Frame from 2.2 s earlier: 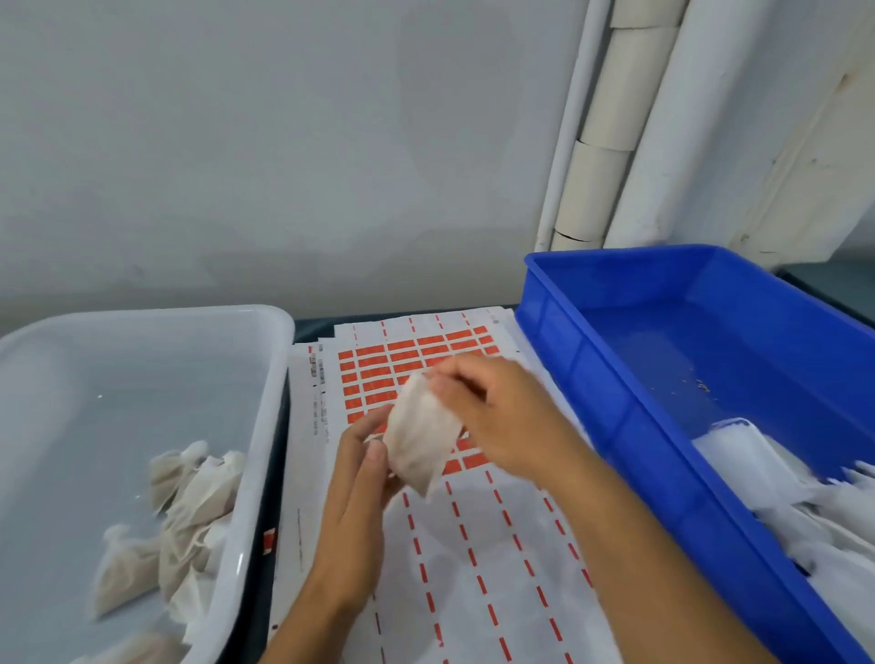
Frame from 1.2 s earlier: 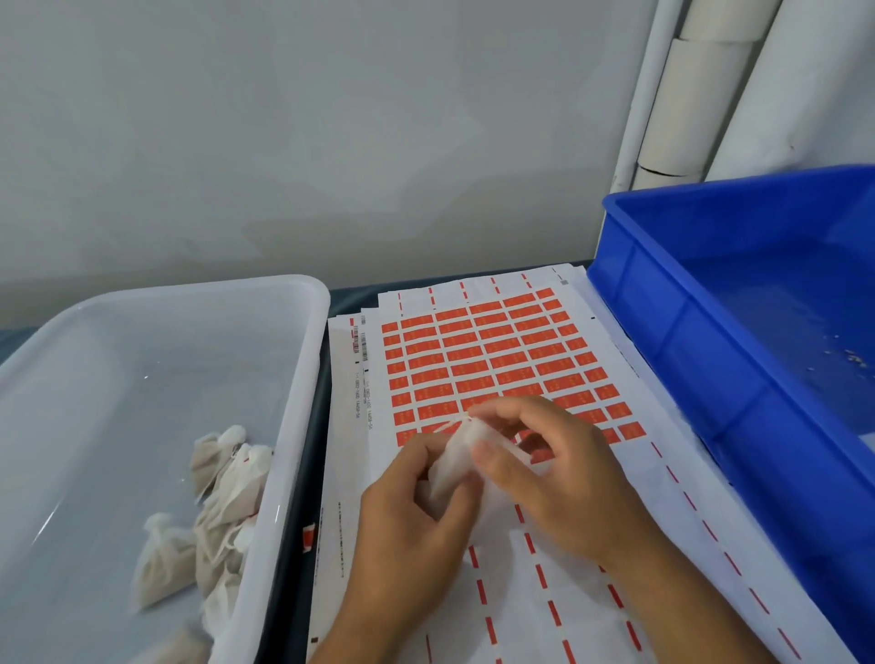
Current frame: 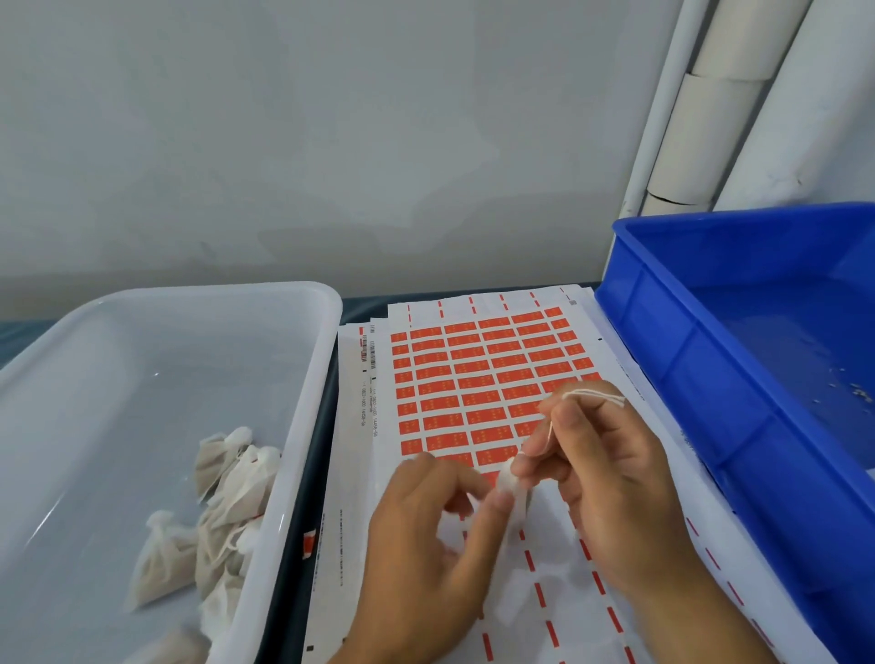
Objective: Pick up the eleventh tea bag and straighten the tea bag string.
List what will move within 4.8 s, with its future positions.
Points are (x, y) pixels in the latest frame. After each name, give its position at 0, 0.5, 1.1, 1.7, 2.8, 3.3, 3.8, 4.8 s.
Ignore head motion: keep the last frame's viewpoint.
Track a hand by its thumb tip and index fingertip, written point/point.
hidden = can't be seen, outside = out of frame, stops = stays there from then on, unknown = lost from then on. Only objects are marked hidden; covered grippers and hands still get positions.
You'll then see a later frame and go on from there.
white drawstring tea bag: (510, 504) (443, 441) (458, 465) (486, 517) (472, 505) (498, 489) (491, 477) (492, 499)
left hand: (512, 485)/(507, 489) (452, 449)/(490, 461) (463, 486)/(475, 522) (481, 488)/(528, 509) (418, 444)/(467, 469) (489, 492)/(505, 479) (485, 480)/(486, 462) (478, 469)/(462, 456)
right hand: (563, 404)/(537, 421) (437, 510)/(430, 517) (485, 457)/(476, 471) (473, 480)/(454, 462) (460, 522)/(442, 469) (487, 476)/(475, 465) (494, 454)/(467, 445) (483, 459)/(456, 452)

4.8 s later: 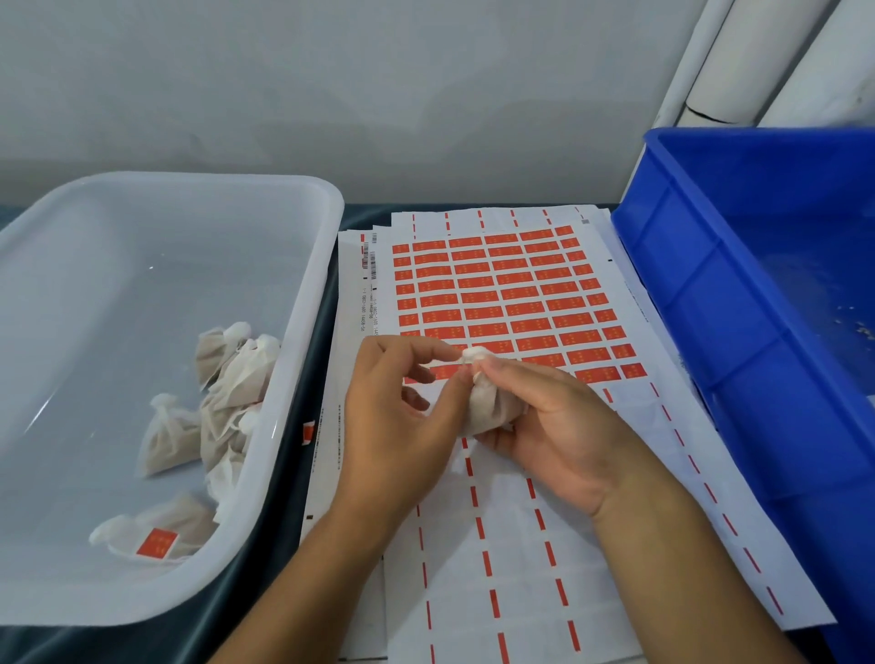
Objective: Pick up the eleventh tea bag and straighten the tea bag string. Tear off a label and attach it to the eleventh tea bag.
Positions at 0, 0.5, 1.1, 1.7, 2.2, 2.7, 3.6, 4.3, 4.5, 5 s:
white drawstring tea bag: (488, 397) (488, 392) (492, 401) (491, 384) (503, 381) (540, 345) (563, 340) (571, 334) stops
small red label: hidden hidden (502, 386) (502, 386) (502, 386) (502, 386) (502, 386) (486, 376) stops
left hand: (476, 369)/(462, 354) (479, 377)/(468, 355) (458, 381)/(468, 415) (423, 368)/(406, 385) (416, 370)/(402, 392) (410, 362)/(384, 333) (456, 389)/(448, 364) (460, 383)/(450, 358) (465, 381)/(457, 353) (477, 372)/(451, 324)
right hand: (482, 359)/(455, 353) (482, 359)/(459, 361) (483, 352)/(464, 362) (451, 386)/(452, 349) (469, 375)/(468, 357) (532, 330)/(539, 329) (555, 331)/(575, 311) (468, 392)/(476, 366) (466, 390)/(474, 374) (478, 387)/(480, 383)

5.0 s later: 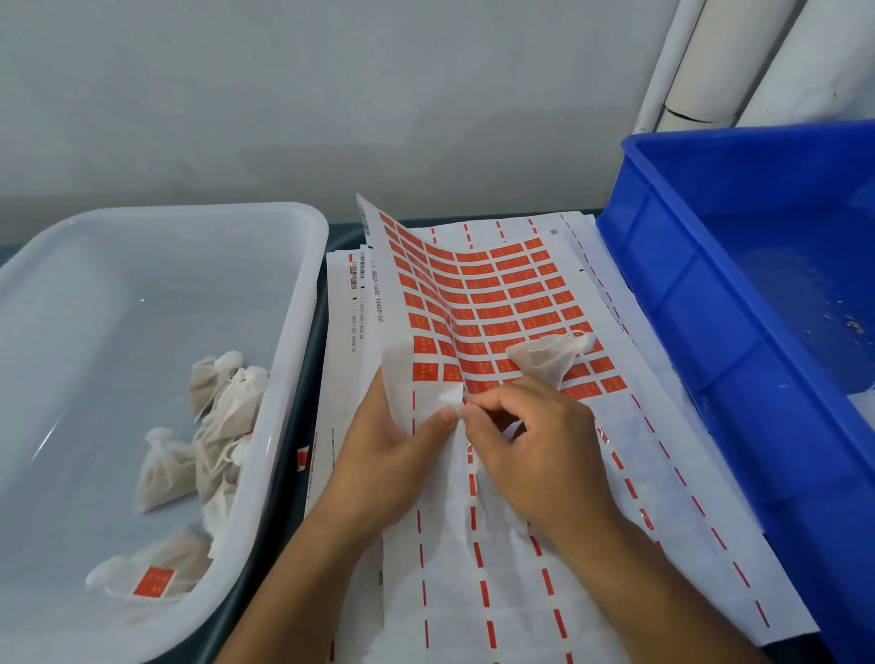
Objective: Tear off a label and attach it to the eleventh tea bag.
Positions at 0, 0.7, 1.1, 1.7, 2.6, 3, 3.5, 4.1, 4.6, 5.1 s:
white drawstring tea bag: (550, 356) (550, 356) (550, 356) (514, 351) (456, 344) (417, 385) (431, 431) (456, 462) (453, 453) (456, 451)
small red label: (476, 400) (491, 389) (514, 342) (667, 314) (585, 329) (568, 336) (480, 403) (467, 397) (469, 399) (470, 404)
left hand: (463, 394)/(436, 346) (456, 413)/(393, 341) (460, 424)/(421, 332) (598, 311)/(575, 326) (487, 316)/(478, 294) (468, 355)/(467, 325) (463, 424)/(472, 344) (462, 396)/(483, 345) (471, 400)/(447, 319) (472, 406)/(453, 322)
right hand: (466, 407)/(470, 402) (492, 379)/(492, 385) (557, 346)/(548, 349) (684, 335)/(688, 325) (604, 341)/(615, 331) (585, 349)/(592, 334) (490, 403)/(479, 392) (474, 403)/(494, 394) (482, 404)/(474, 378) (478, 408)/(465, 400)

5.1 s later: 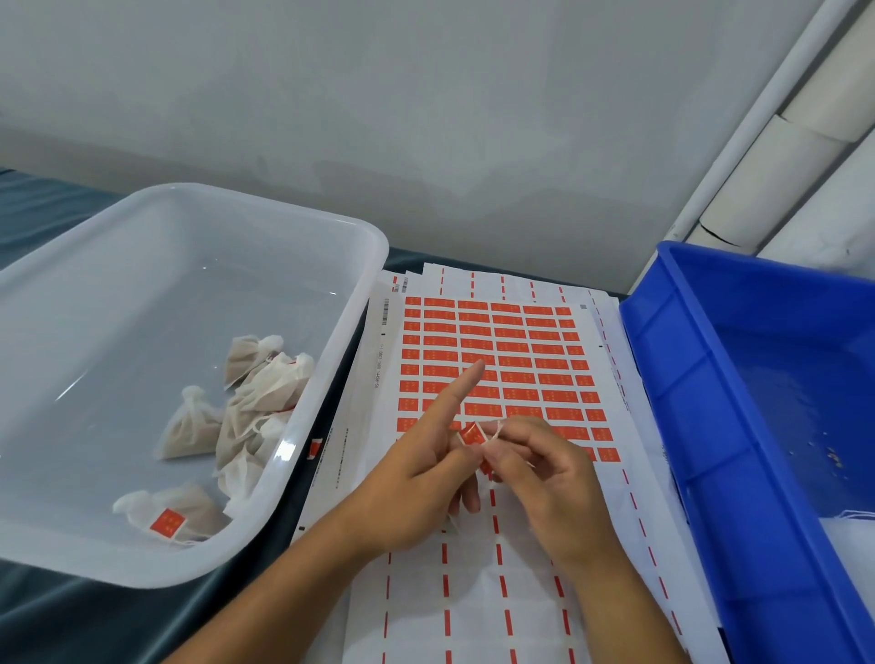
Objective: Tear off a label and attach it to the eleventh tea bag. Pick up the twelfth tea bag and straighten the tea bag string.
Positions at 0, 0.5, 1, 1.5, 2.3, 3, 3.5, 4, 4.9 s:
white drawstring tea bag: (458, 476) (457, 461) (452, 453) (445, 453) (480, 401) (200, 484) (200, 469) stops
small red label: (476, 438) (491, 424) (491, 417) (488, 430) (500, 375) (347, 427) (218, 472) stops
left hand: (486, 438)/(488, 361) (506, 444)/(491, 373) (497, 440)/(489, 422) (490, 428)/(489, 431) (507, 448)/(472, 375) unknown
right hand: (491, 441)/(480, 431) (511, 421)/(510, 402) (515, 422)/(535, 406) (501, 424)/(505, 396) (497, 368)/(490, 371) (158, 448)/(169, 447) (682, 332)/(662, 324) (805, 555)/(801, 550) (773, 447)/(801, 482)

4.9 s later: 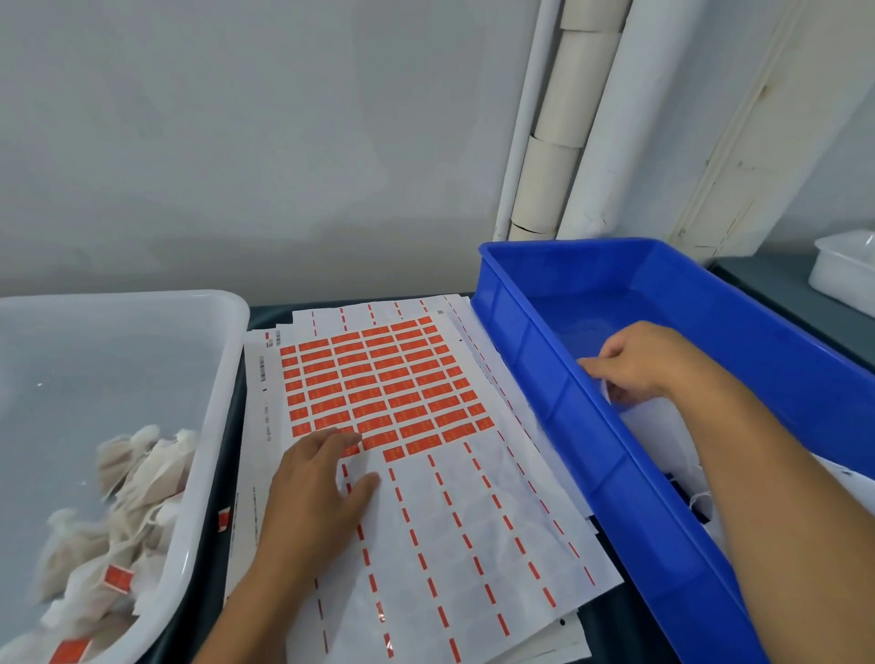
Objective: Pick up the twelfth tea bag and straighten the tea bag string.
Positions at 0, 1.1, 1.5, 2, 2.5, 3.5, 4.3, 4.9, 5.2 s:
white drawstring tea bag: hidden hidden (563, 337) (562, 341) (572, 314) (358, 433) (392, 470) (385, 465) (403, 445)
left hand: (384, 471)/(355, 428) (379, 467)/(352, 428) (381, 465)/(353, 427) (381, 464)/(353, 426) (380, 463)/(353, 426) (336, 419)/(354, 418) (397, 453)/(388, 454) (421, 474)/(394, 468) (380, 431)/(394, 454)
right hand: (580, 372)/(603, 390) (539, 356)/(538, 359) (555, 349)/(572, 340) (579, 363)/(576, 358) (578, 285)/(571, 290) (355, 390)/(346, 389) (391, 420)/(380, 406) (429, 381)/(417, 376) (421, 391)/(404, 377)

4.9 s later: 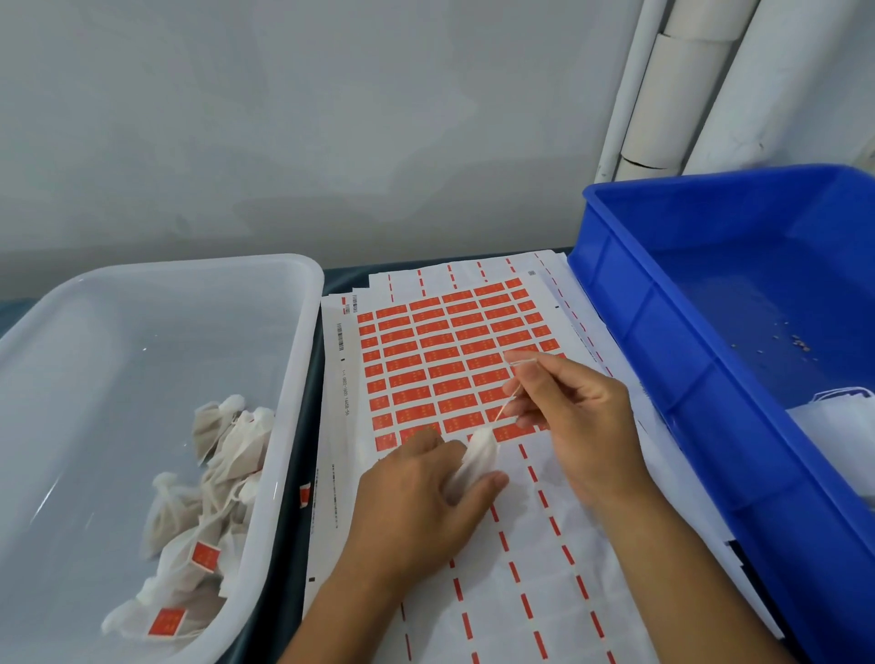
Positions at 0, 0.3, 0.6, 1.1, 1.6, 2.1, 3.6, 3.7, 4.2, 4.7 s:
white drawstring tea bag: (473, 463) (496, 447) (459, 454) (421, 423) (406, 408) (445, 431) (457, 462) (468, 459) (493, 435) (469, 447)
left hand: (515, 477)/(482, 460) (467, 425)/(482, 450) (440, 413)/(492, 438) (444, 419)/(462, 408) (412, 429)/(434, 464) (485, 463)/(477, 472) (405, 405)/(450, 424) (413, 412)/(458, 431) (465, 426)/(490, 437) (474, 435)/(473, 430)
right hand: (528, 366)/(513, 360) (518, 380)/(498, 363) (480, 417)/(456, 404) (434, 484)/(417, 479) (455, 457)/(437, 434) (456, 454)/(446, 424) (449, 474)/(436, 435) (451, 473)/(440, 433) (476, 432)/(468, 424) (466, 419)/(453, 416)

